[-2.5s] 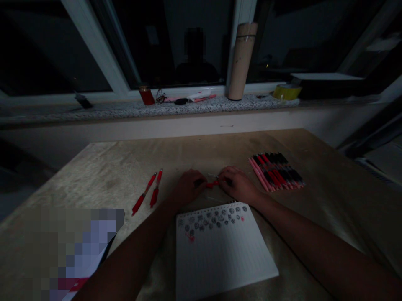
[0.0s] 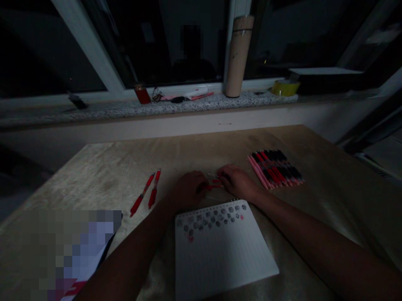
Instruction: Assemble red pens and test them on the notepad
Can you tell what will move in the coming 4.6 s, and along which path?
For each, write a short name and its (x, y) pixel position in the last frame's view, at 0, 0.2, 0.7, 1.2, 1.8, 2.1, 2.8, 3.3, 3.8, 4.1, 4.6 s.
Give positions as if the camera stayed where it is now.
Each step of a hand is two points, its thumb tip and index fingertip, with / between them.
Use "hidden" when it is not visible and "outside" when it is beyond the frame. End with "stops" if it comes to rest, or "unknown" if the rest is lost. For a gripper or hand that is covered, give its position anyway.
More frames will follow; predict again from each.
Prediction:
left hand: (207, 190)/(207, 188) (205, 193)/(207, 189) (200, 188)/(201, 187) (199, 186)/(200, 186) (208, 186)/(205, 186) (207, 186)/(205, 186) (206, 185)/(206, 184) (206, 184)/(205, 185) (212, 185)/(210, 183) (212, 183)/(210, 183) (208, 183)/(209, 182)
right hand: (222, 178)/(219, 179) (221, 177)/(218, 178) (223, 177)/(217, 175) (228, 175)/(221, 171) (235, 165)/(231, 164) (234, 167)/(230, 166) (227, 174)/(225, 176) (225, 179)/(230, 182) (215, 180)/(216, 184) (214, 180)/(214, 181) (218, 181)/(222, 184)

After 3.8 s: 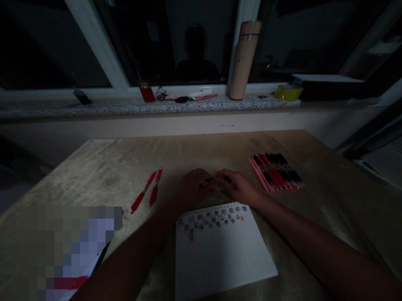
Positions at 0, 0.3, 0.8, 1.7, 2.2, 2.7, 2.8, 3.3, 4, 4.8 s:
red pen barrel: (205, 181) (205, 180) (204, 180) (205, 180) (209, 179) (212, 179) (213, 179) (213, 178) (209, 177) (205, 173)
left hand: (214, 186)/(212, 183) (214, 184)/(212, 183) (209, 183)/(210, 182) (207, 183)/(207, 182) (206, 184)/(206, 183) (212, 185)/(209, 184) (213, 187)/(211, 184) (215, 188)/(213, 182) (213, 182)/(214, 179) (206, 175)/(207, 173)
right hand: (217, 180)/(218, 184) (216, 180)/(216, 181) (220, 181)/(223, 185) (221, 180)/(217, 180) (223, 183)/(217, 181) (219, 184)/(214, 183) (220, 184)/(214, 182) (220, 183)/(213, 179) (224, 176)/(226, 175) (223, 179)/(214, 170)

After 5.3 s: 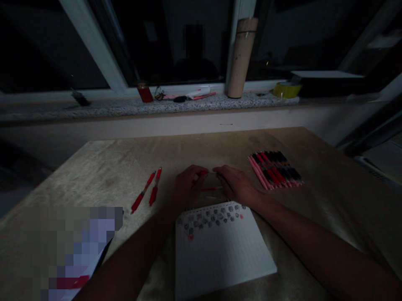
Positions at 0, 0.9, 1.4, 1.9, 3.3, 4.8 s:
red pen barrel: (204, 172) (211, 170) (230, 169) (228, 170) (231, 159) (218, 173)
thin red ink refill: (212, 189) (212, 189) (212, 189) (219, 191) hidden (212, 175)
left hand: (205, 175)/(207, 173) (207, 179)/(210, 167) (211, 187)/(210, 184) (215, 190)/(212, 189) (211, 191)/(209, 185) (207, 178)/(206, 177)
right hand: (221, 180)/(211, 172) (222, 178)/(215, 171) (232, 173)/(228, 170) (231, 176)/(226, 174) (231, 167)/(227, 161) (222, 181)/(216, 174)

